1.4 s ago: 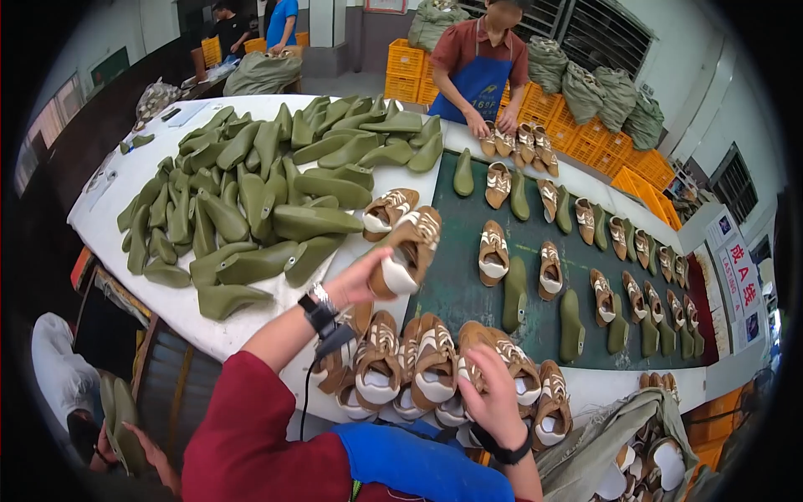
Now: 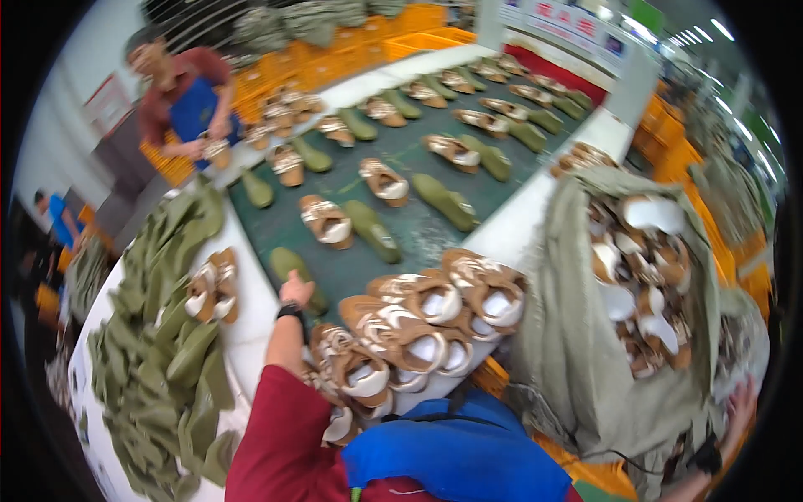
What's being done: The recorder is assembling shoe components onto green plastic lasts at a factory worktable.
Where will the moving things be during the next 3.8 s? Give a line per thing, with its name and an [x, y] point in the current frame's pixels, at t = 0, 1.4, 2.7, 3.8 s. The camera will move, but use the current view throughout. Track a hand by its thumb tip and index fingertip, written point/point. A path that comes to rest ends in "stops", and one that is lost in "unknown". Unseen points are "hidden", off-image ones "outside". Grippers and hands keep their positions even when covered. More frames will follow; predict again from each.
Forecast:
brown and white shoe upper: hidden [387, 309] [340, 332] [177, 296]
left hand: [316, 285]/[299, 271] [345, 342]/[405, 314] [379, 401]/[318, 349] [244, 321]/[227, 300]

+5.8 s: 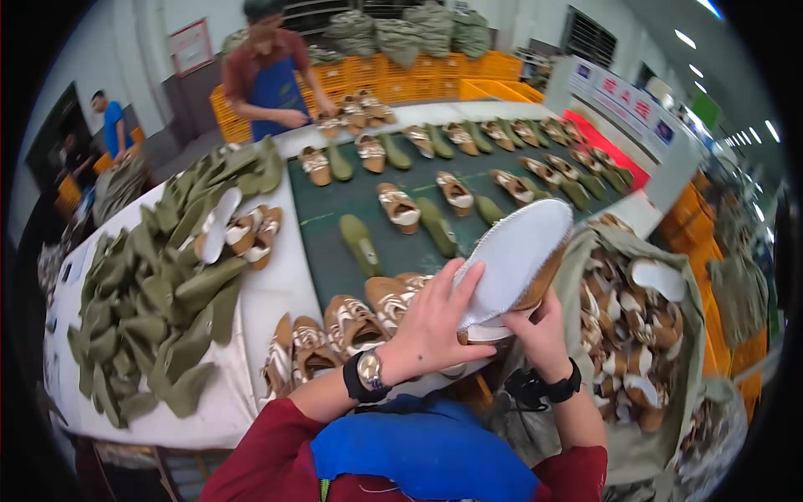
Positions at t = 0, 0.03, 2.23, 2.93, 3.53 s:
brown and white shoe upper: [514, 266] [495, 260] [180, 238] stops
brown and white shoe upper: hidden hidden [662, 348] [396, 244] [378, 316]
left hand: [484, 343]/[476, 267] [475, 340]/[460, 265] [450, 365]/[461, 340] [329, 284]/[343, 283] [310, 288]/[304, 283]
right hand: [500, 316]/[518, 268] [490, 313]/[505, 264] [676, 340]/[681, 326] [478, 229]/[450, 219] [416, 281]/[407, 277]

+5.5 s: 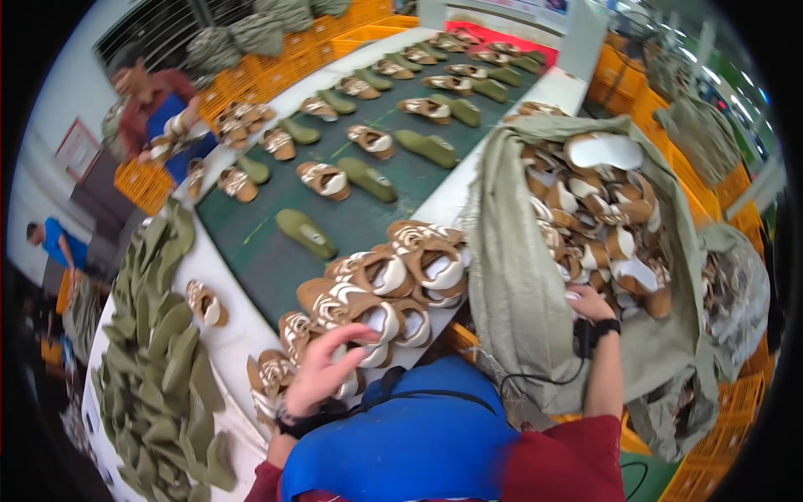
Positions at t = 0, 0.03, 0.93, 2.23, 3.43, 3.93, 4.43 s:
brown and white shoe upper: hidden hidden [279, 293] [193, 305] stops
brown and white shoe upper: [349, 311] [349, 311] hidden [339, 307] [253, 367] [244, 392] [216, 362]
left hand: [356, 350]/[363, 330] [376, 353]/[384, 334] [237, 337]/[269, 304] [211, 330]/[200, 317] [267, 369]/[258, 356] [264, 390]/[247, 368] [239, 368]/[219, 344]
right hand: [561, 302]/[562, 292] [567, 305]/[566, 295] [324, 397]/[292, 378] [395, 344]/[388, 334] [293, 376]/[266, 358] [311, 423]/[294, 411] [284, 386]/[262, 372]

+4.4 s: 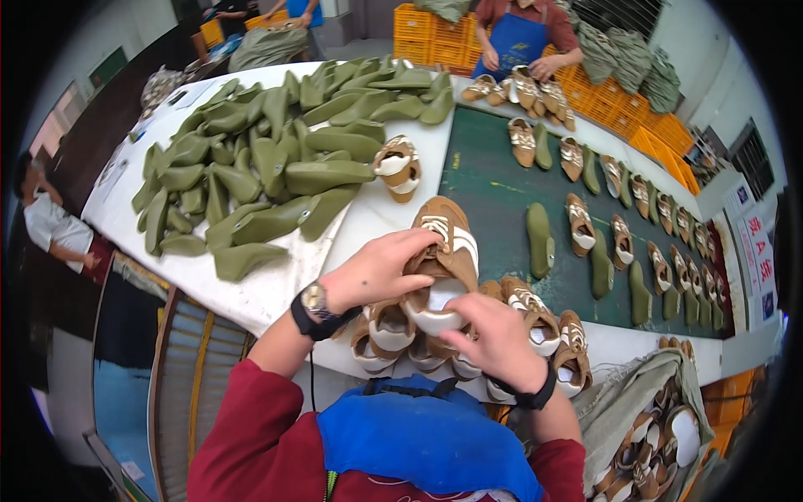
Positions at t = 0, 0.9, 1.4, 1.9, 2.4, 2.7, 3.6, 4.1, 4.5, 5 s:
brown and white shoe upper: [442, 261] [521, 195] [537, 199] stops
brown and white shoe upper: [531, 314] [531, 314] [521, 298] [561, 326] [533, 382] [544, 374] [541, 344] [529, 349] [531, 355] [545, 366]
green plastic shoe last: [326, 211] [323, 214] [328, 204] [331, 238] [445, 207] [455, 219] [429, 156] stops
green plastic shoe last: [327, 177] [327, 177] [327, 177] [327, 177] [327, 177] [327, 177] [327, 177] [337, 200] [443, 209] [498, 238]
left hand: [423, 273]/[436, 240] [316, 229]/[301, 214] [322, 219]/[307, 205] [314, 253]/[302, 244] [433, 208]/[420, 198] [450, 225]/[436, 217] [367, 153]/[368, 137] [334, 213]/[321, 215] [426, 211]/[437, 229] [504, 234]/[494, 227]
right hand: [448, 335]/[453, 310] [520, 220]/[526, 212] [525, 332]/[531, 295] [549, 356]/[561, 342] [514, 425]/[529, 415] [515, 430]/[535, 420] [534, 381]/[546, 363] [525, 382]/[538, 365] [516, 396]/[534, 382] [523, 412]/[543, 401]

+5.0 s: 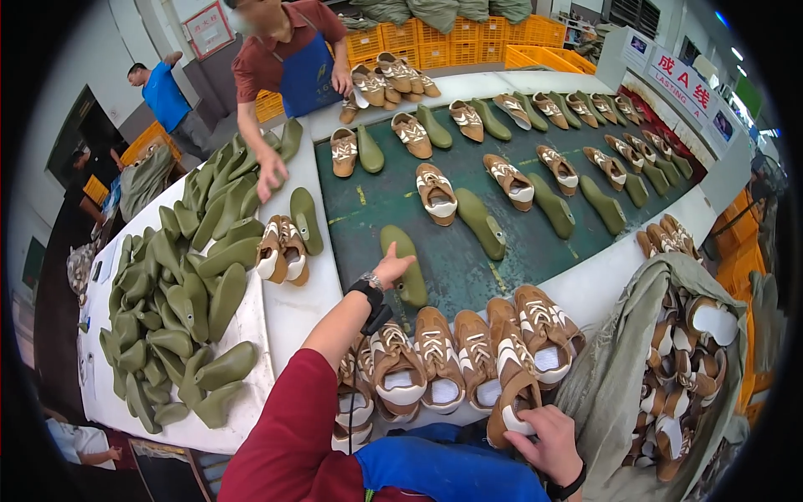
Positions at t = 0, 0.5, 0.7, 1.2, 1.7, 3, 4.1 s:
brown and white shoe upper: [512, 376] [509, 369] [509, 350] [424, 323] [402, 333] [396, 205] [385, 208]
green plastic shoe last: [404, 265] [401, 264] [450, 257] stops
left hand: [411, 253]/[402, 248] [421, 263]/[406, 248] [421, 255]/[414, 240] [392, 386]/[373, 337] [363, 376]/[361, 362] [297, 365]/[275, 336] [241, 413]/[216, 394]
right hand: [509, 437]/[524, 418] [507, 429]/[520, 412] [501, 420]/[514, 402] [433, 385]/[438, 361] [419, 376]/[417, 354] [390, 241]/[390, 224] [456, 226]/[439, 212]

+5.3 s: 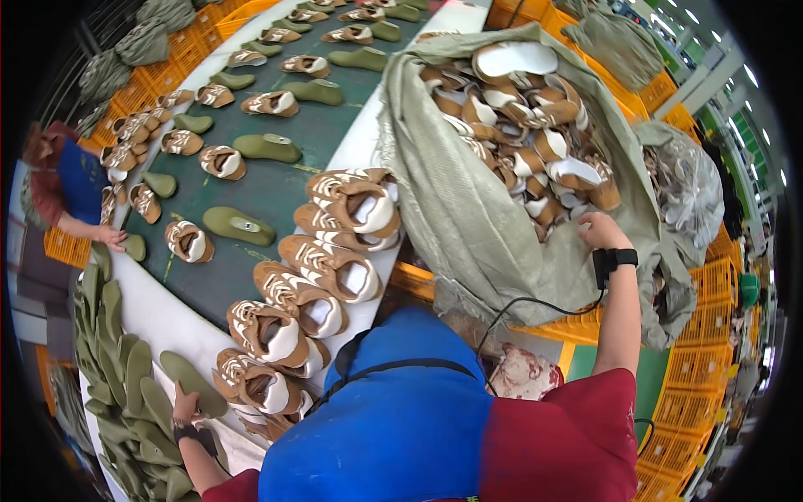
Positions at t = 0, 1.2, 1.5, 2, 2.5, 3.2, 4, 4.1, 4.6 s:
left hand: [196, 395]/[178, 378] [544, 301]/[532, 284] [589, 306]/[590, 305] [568, 399]/[570, 388] [536, 372]/[505, 373] [508, 367]/[497, 362] [443, 331]/[455, 305] [369, 333]/[382, 305] [228, 378]/[228, 354]
right hand: [585, 232]/[584, 220] outside unknown

